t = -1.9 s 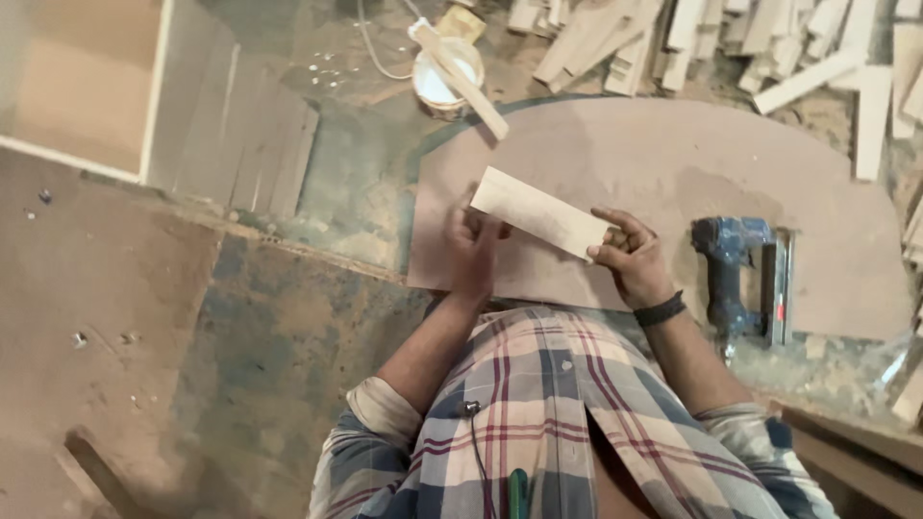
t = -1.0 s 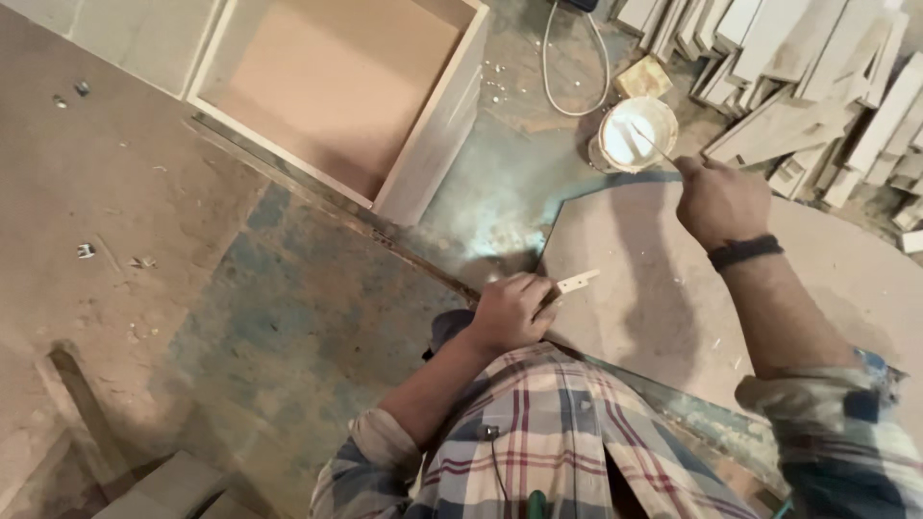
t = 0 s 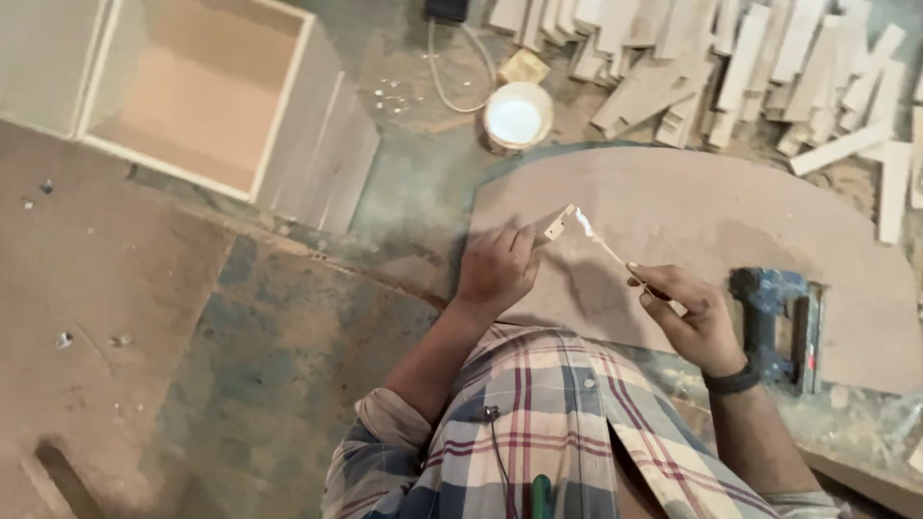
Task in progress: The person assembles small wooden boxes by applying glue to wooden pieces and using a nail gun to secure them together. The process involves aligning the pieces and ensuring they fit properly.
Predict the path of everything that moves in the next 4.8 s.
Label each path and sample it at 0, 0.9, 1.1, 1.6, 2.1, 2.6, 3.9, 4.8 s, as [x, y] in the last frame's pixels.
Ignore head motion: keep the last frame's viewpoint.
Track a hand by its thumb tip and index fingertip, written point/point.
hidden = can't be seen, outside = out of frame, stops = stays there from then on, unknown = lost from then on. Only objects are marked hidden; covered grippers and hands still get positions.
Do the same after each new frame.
wooden glue spreader stick: [617, 257] [582, 358] [580, 346] [561, 312] [490, 138] [507, 159] [511, 152] [616, 289]
wide grooved wooden slat: [548, 231] [553, 313] [551, 313] [516, 291] [466, 257] [510, 265] [456, 270] [557, 248]
left hand: [535, 252]/[531, 230] [541, 317]/[536, 310] [534, 324]/[533, 313] [504, 305]/[501, 297] [455, 262]/[450, 254] [484, 279]/[474, 252] [443, 284]/[440, 265] [538, 264]/[537, 247]
right hand: [648, 301]/[639, 274] [616, 388]/[601, 368] [610, 374]/[596, 355] [600, 342]/[582, 317] [508, 168]/[508, 141] [527, 274]/[523, 275] [544, 157]/[537, 152] [636, 316]/[629, 292]

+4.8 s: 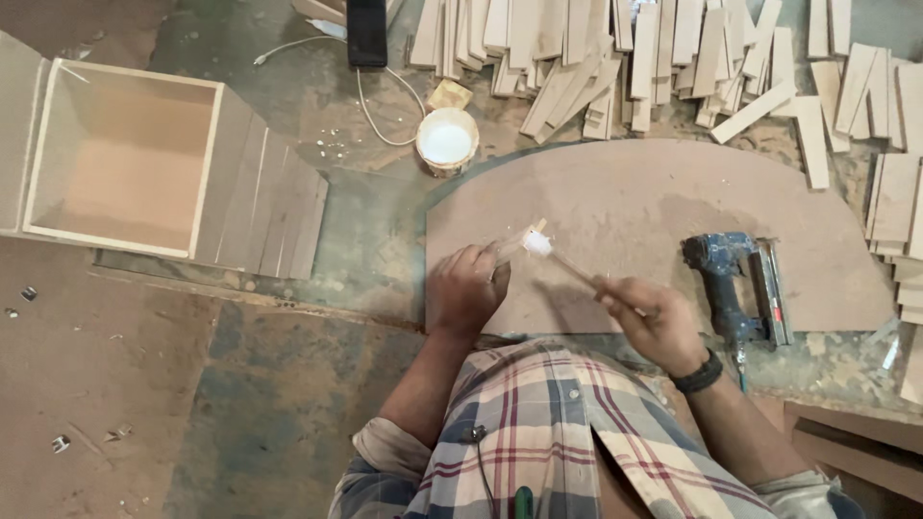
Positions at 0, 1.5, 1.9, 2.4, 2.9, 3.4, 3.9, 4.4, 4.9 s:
wooden glue spreader stick: [574, 270] [538, 221] [438, 119] [449, 126] stops
wide grooved wooden slat: [516, 244] [464, 240] [423, 256] [500, 207] [544, 226] [545, 230] [545, 227] [566, 225] [622, 215]
narrow wooden strip: hidden hidden hidden hidden [549, 219] [552, 223] [555, 221] [576, 219] [634, 209]
left hand: [501, 263]/[497, 246] [455, 254]/[453, 242] [419, 249]/[418, 242] [506, 232]/[493, 232] [541, 252]/[537, 218] [526, 246]/[534, 214] [522, 244]/[528, 217] [555, 241]/[558, 216] [624, 234]/[622, 207]
right hand: [607, 296]/[595, 273] [563, 256]/[549, 240] [470, 131]/[474, 113] [482, 239]/[529, 172] [537, 258]/[589, 191] [554, 258]/[589, 192] [532, 299]/[564, 219] [575, 262]/[636, 191] [608, 274]/[662, 186]

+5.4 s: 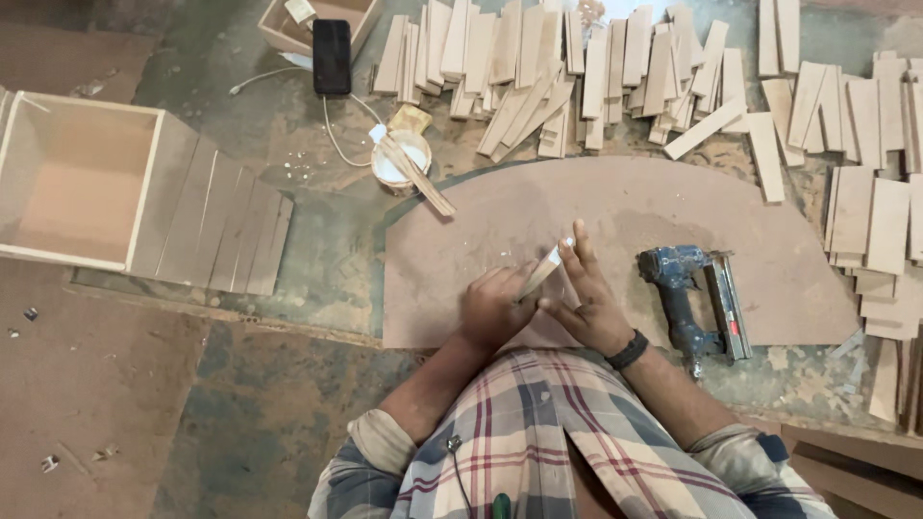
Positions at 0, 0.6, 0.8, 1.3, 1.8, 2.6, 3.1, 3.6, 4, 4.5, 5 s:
wide grooved wooden slat: [541, 272] [558, 275] [563, 272] [574, 259] [576, 259] [593, 239] [564, 261] [551, 265] [547, 265] [550, 268] [555, 268]
narrow wooden strip: [545, 267] [544, 280] [451, 270] [420, 277] stops
square brown MDF panel: hidden hidden [906, 296] [906, 296] outside [716, 261] [598, 227] [574, 230] [573, 236] [576, 235] [572, 245]
left hand: [537, 290]/[533, 263] [523, 313]/[518, 279] [453, 296]/[442, 263] [518, 285]/[537, 266] [540, 283]/[546, 250] [591, 297]/[600, 284] [524, 254]/[529, 230] [514, 261]/[510, 242] [518, 275]/[514, 240] [504, 260]/[511, 244] [498, 253]/[506, 256]
right hand: [543, 300]/[562, 239] [563, 299]/[563, 256] [584, 289]/[583, 265] [631, 213]/[664, 185] outside [714, 312]/[708, 299] [611, 259]/[618, 244] [590, 261]/[596, 251] [587, 265]/[590, 256] [587, 264]/[590, 259] [614, 265]/[606, 258]

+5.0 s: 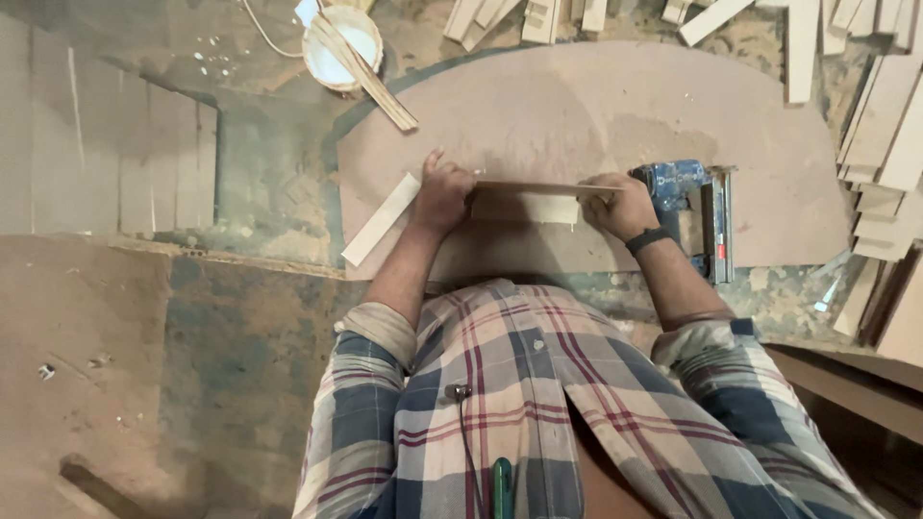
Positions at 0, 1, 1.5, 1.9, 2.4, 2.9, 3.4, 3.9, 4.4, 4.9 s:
narrow wooden strip: [381, 219] [418, 213] [555, 240] [567, 232] [548, 180] [548, 182] [544, 181] [547, 186] [541, 191] [535, 193]
square brown MDF panel: [545, 190] [547, 197] [547, 197] [547, 197] [547, 197] [547, 197] [547, 197] [547, 197] [540, 207] [538, 210]
left hand: [466, 184]/[476, 186] [422, 241]/[407, 218] [528, 253]/[540, 216] [535, 255]/[527, 235] [493, 181]/[497, 169] [491, 187]/[500, 170] [488, 186]/[499, 173] [483, 198]/[480, 176] [470, 204]/[461, 184] [467, 200]/[461, 187]
right hand: [590, 197]/[583, 190] [610, 243]/[616, 237] [585, 274]/[594, 259] [596, 251]/[591, 230] [605, 201]/[567, 181] [598, 203]/[560, 183] [587, 200]/[557, 184] [607, 199]/[619, 162] [597, 223]/[616, 192] [596, 216]/[610, 192]

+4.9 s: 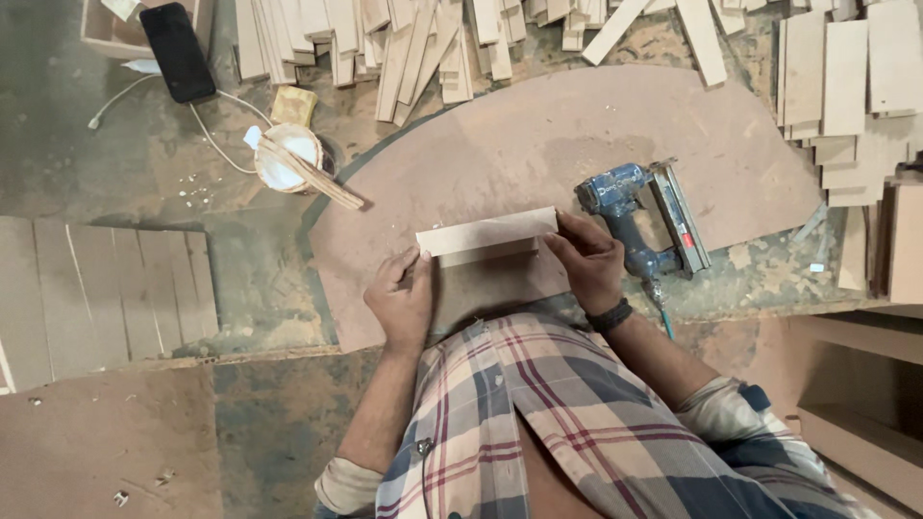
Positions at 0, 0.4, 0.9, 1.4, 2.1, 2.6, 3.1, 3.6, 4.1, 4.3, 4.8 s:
square brown MDF panel: [490, 248] [490, 249] [493, 249] [497, 246] [495, 244] [492, 241] [497, 236] [506, 224] [506, 232] [502, 234] [493, 232]
left hand: [423, 256]/[416, 246] [427, 257]/[422, 249] [435, 254]/[431, 249] [440, 253]/[421, 235] [438, 256]/[428, 241] [435, 251]/[425, 236] [427, 249]/[423, 238] [450, 246]/[435, 226] [450, 254]/[437, 230] [447, 256]/[437, 231] [441, 264]/[426, 240]
right hand: [550, 238]/[557, 213] [554, 237]/[560, 217] [561, 231]/[568, 211] [558, 235]/[568, 202] [550, 239]/[569, 196] [543, 238]/[564, 185] [552, 239]/[560, 209] [547, 241]/[550, 208] [537, 241]/[550, 205] [538, 242]/[544, 206] [570, 274]/[562, 241]

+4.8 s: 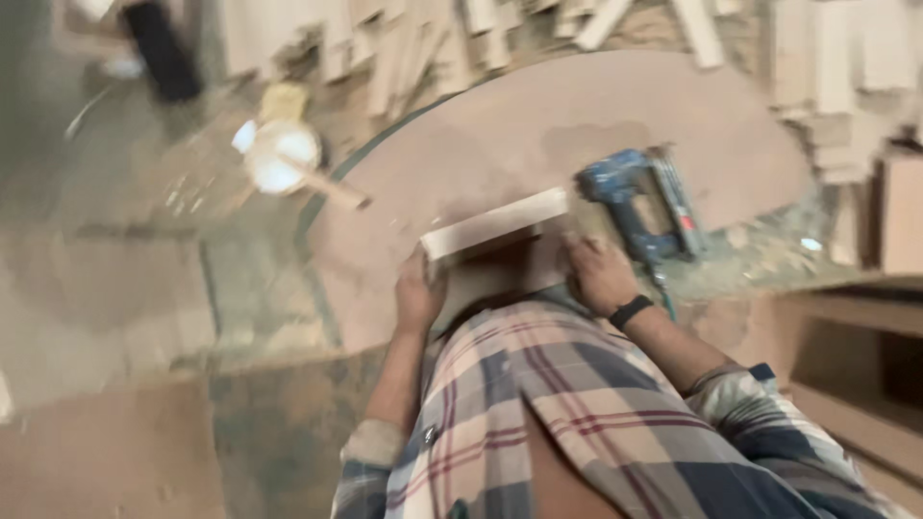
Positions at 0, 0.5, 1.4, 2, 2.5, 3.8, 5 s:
wide wooden slat: hidden hidden [781, 69] [596, 281] [611, 230] [585, 189] [584, 231]
narrow wooden strip: hidden hidden hidden outside [304, 322] [401, 277] [414, 282]
left hand: [443, 263]/[428, 240] [402, 293]/[402, 295] [356, 207]/[349, 201] outside [296, 298]/[274, 322] [423, 279]/[412, 267] [457, 285]/[465, 267]
right hand: [572, 268]/[563, 235] [712, 185]/[721, 196] [752, 39]/[774, 26] [598, 262]/[613, 240] [595, 234]/[597, 215] [547, 225]/[555, 207] [595, 254]/[616, 201]

